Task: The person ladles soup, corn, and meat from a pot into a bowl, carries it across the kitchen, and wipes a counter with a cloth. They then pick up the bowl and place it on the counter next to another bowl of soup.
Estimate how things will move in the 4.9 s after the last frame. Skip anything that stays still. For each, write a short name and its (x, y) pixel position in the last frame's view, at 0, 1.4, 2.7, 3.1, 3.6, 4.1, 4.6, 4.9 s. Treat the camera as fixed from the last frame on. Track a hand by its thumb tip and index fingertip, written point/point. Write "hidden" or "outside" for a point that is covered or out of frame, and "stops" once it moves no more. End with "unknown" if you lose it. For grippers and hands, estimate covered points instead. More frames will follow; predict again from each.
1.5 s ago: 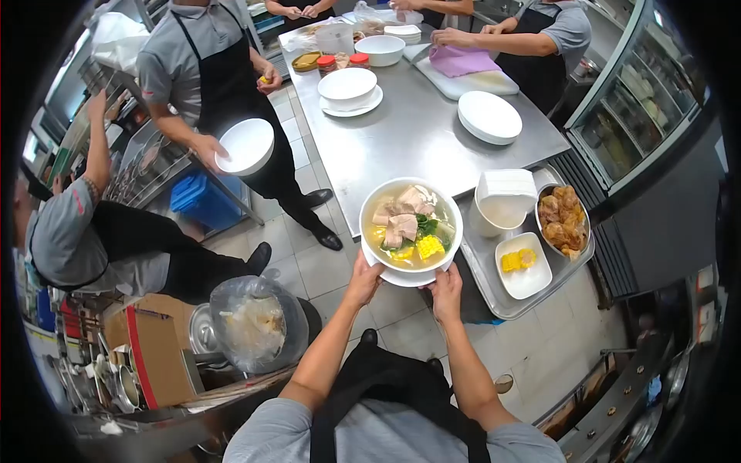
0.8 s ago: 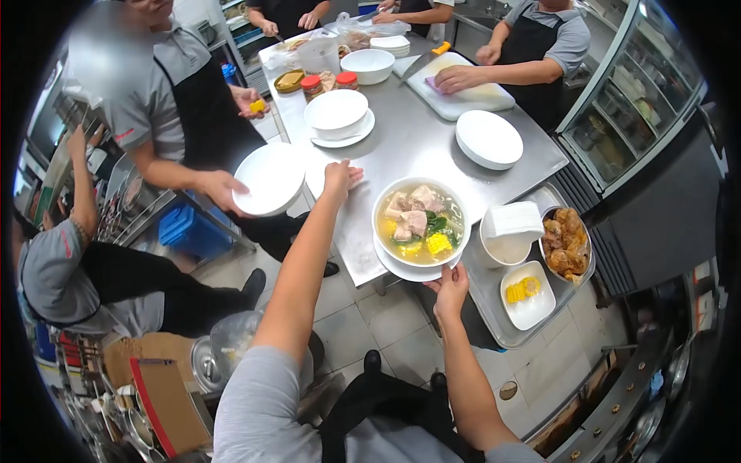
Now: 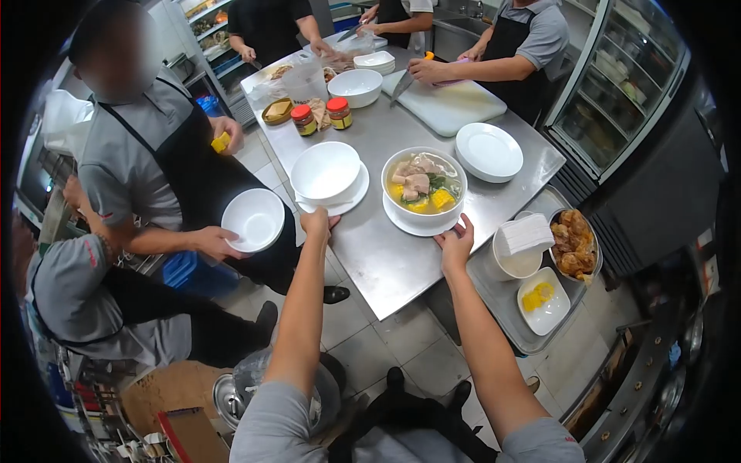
white soup bowl on a plate: (424, 186) (517, 326) hidden hidden hidden hidden hidden hidden
white soup bowl on a plate: (328, 175) outside hidden hidden hidden hidden hidden hidden
left hand: (324, 209)/(322, 208) outside unknown
right hand: (446, 231)/(461, 214) outside unknown

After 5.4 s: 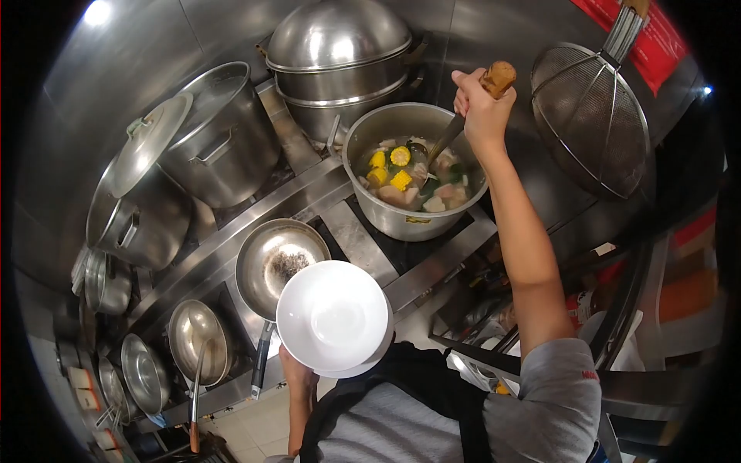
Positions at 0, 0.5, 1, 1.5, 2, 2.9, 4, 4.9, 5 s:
white soup bowl on a plate: (333, 317) (338, 315) (340, 313) (327, 274) (332, 214) (358, 187) (365, 183) stops
steel ladle with wooden handle: (452, 133) (463, 147) (485, 151) (497, 152) (521, 151) (571, 49) (499, 108) (449, 254) (462, 245)
left hand: (302, 331)/(304, 322) (304, 329)/(307, 318) (309, 329)/(309, 319) (294, 300)/(293, 289) (297, 243)/(296, 230) (321, 214)/(320, 204) (331, 206)/(331, 197) stops
right hand: (462, 72)/(474, 93) (494, 71)/(503, 90) (544, 95)/(544, 114) (561, 99)/(563, 122) (629, 86)/(620, 113) unknown

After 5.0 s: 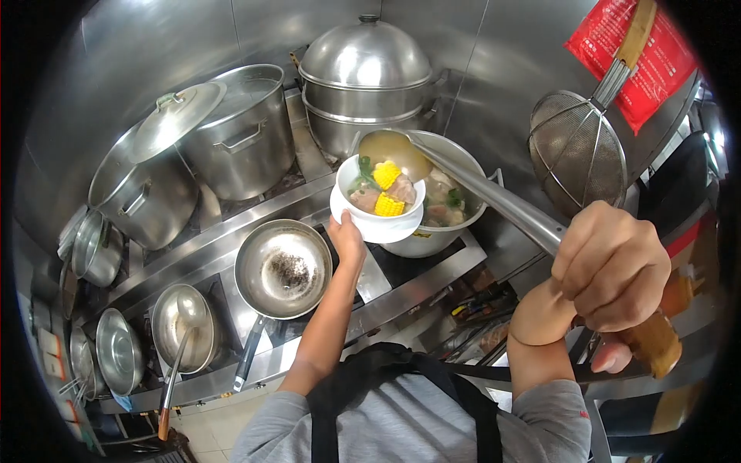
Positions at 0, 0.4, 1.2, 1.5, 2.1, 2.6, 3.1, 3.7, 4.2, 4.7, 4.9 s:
steel ladle with wooden handle: (492, 194) (538, 151) (493, 170) (489, 175) (502, 181) (529, 177) (546, 162) (550, 157) (535, 173) (517, 191) (535, 169)
right hand: (589, 360)/(597, 319) (704, 272)/(676, 259) (529, 115)/(525, 129) (515, 129)/(523, 150) (534, 142)/(539, 158) (591, 142)/(593, 163) (645, 139)/(637, 153) (681, 141)/(674, 172) (677, 222)/(665, 230) (598, 359)/(618, 326) (685, 267)/(669, 268)

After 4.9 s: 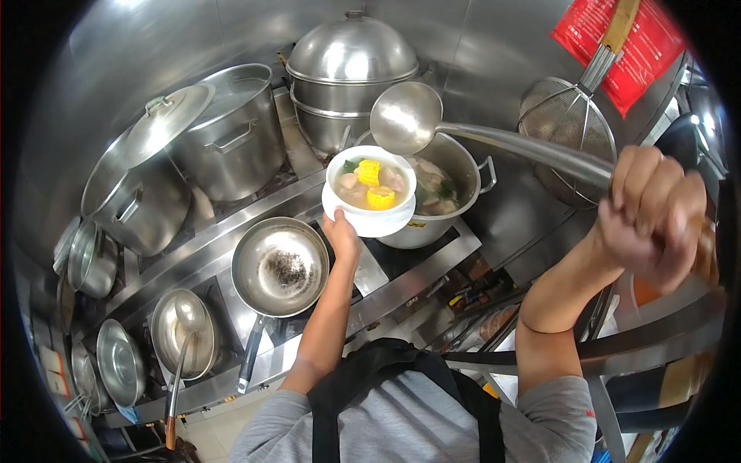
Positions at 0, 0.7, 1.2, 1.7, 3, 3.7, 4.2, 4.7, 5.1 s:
white soup bowl on a plate: (370, 186) (369, 187) (370, 187) (370, 186) (347, 224) (431, 372) outside outside hidden
steel ladle with wooden handle: (527, 147) (476, 168) (500, 155) (546, 149) (462, 205) (462, 241) (462, 241) hidden hidden
left hand: (338, 207)/(339, 201) (338, 209)/(338, 201) (337, 208)/(338, 201) (339, 209)/(337, 201) (313, 252)/(312, 240) (377, 372)/(379, 348) (497, 455)/(499, 439) outside unknown
right hand: (679, 227)/(663, 230) (476, 142)/(485, 154) (534, 120)/(541, 137) (648, 180)/(639, 183) (456, 227)/(467, 224) (504, 393)/(484, 372) outside outside outside

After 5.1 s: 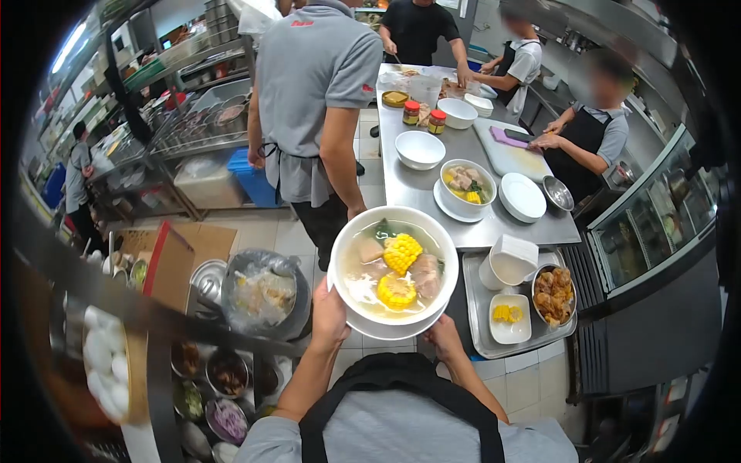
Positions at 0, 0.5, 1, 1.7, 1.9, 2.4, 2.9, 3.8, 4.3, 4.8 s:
white soup bowl on a plate: (394, 269) (421, 198) (426, 179) (419, 148) (422, 132) (427, 110) (424, 98) (364, 62) (352, 43) (347, 34)
left hand: (345, 274)/(352, 264) (384, 196)/(388, 192) (392, 172)/(398, 168) (389, 136)/(396, 137) (392, 125)/(398, 125) (399, 107)/(404, 107) (400, 92)/(405, 94) (347, 61)/(351, 60) (339, 42)/(342, 43) (335, 34)/(337, 35)
right hand: (423, 315)/(419, 318) (463, 210)/(449, 205) (448, 193)/(452, 189) (430, 203)/(425, 202) (443, 218)/(442, 221) (457, 214)/(461, 221) (425, 201)/(421, 203) (382, 98)/(378, 101) (366, 74)/(363, 77) (359, 63)/(356, 66)

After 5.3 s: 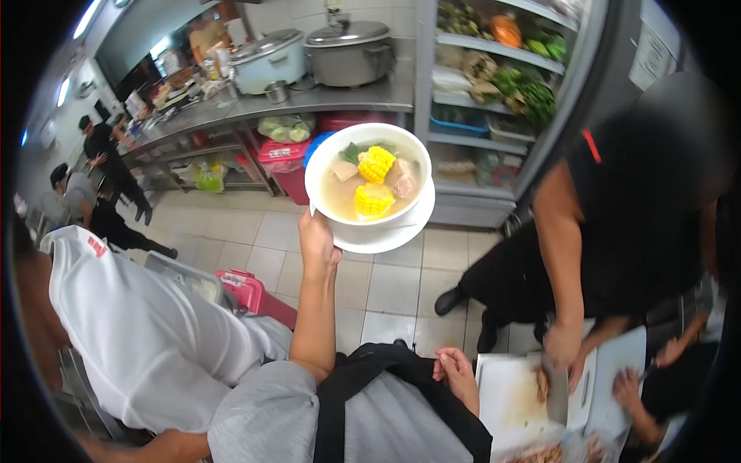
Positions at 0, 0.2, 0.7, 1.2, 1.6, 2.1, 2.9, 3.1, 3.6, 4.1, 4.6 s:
white soup bowl on a plate: (369, 181) (366, 181) (283, 144) (221, 123) (198, 124) (185, 123) (177, 122) stops
left hand: (324, 199)/(333, 191) (331, 201)/(334, 193) (261, 163)/(265, 159) (210, 142)/(212, 139) (189, 138)/(192, 136) (177, 135)/(180, 135) (171, 127)/(172, 129) (169, 126)/(171, 127) (148, 121)/(149, 119) (146, 127)/(145, 126) (134, 115)/(136, 114)
right hand: (443, 355)/(437, 354) (455, 318)/(450, 319) (387, 187)/(385, 193) (237, 98)/(236, 105) (209, 102)/(208, 109) (194, 107)/(193, 110) (186, 115)/(189, 117) (185, 114)/(189, 117) (170, 109)/(176, 108) (151, 113)/(156, 110) (141, 115)/(144, 116)

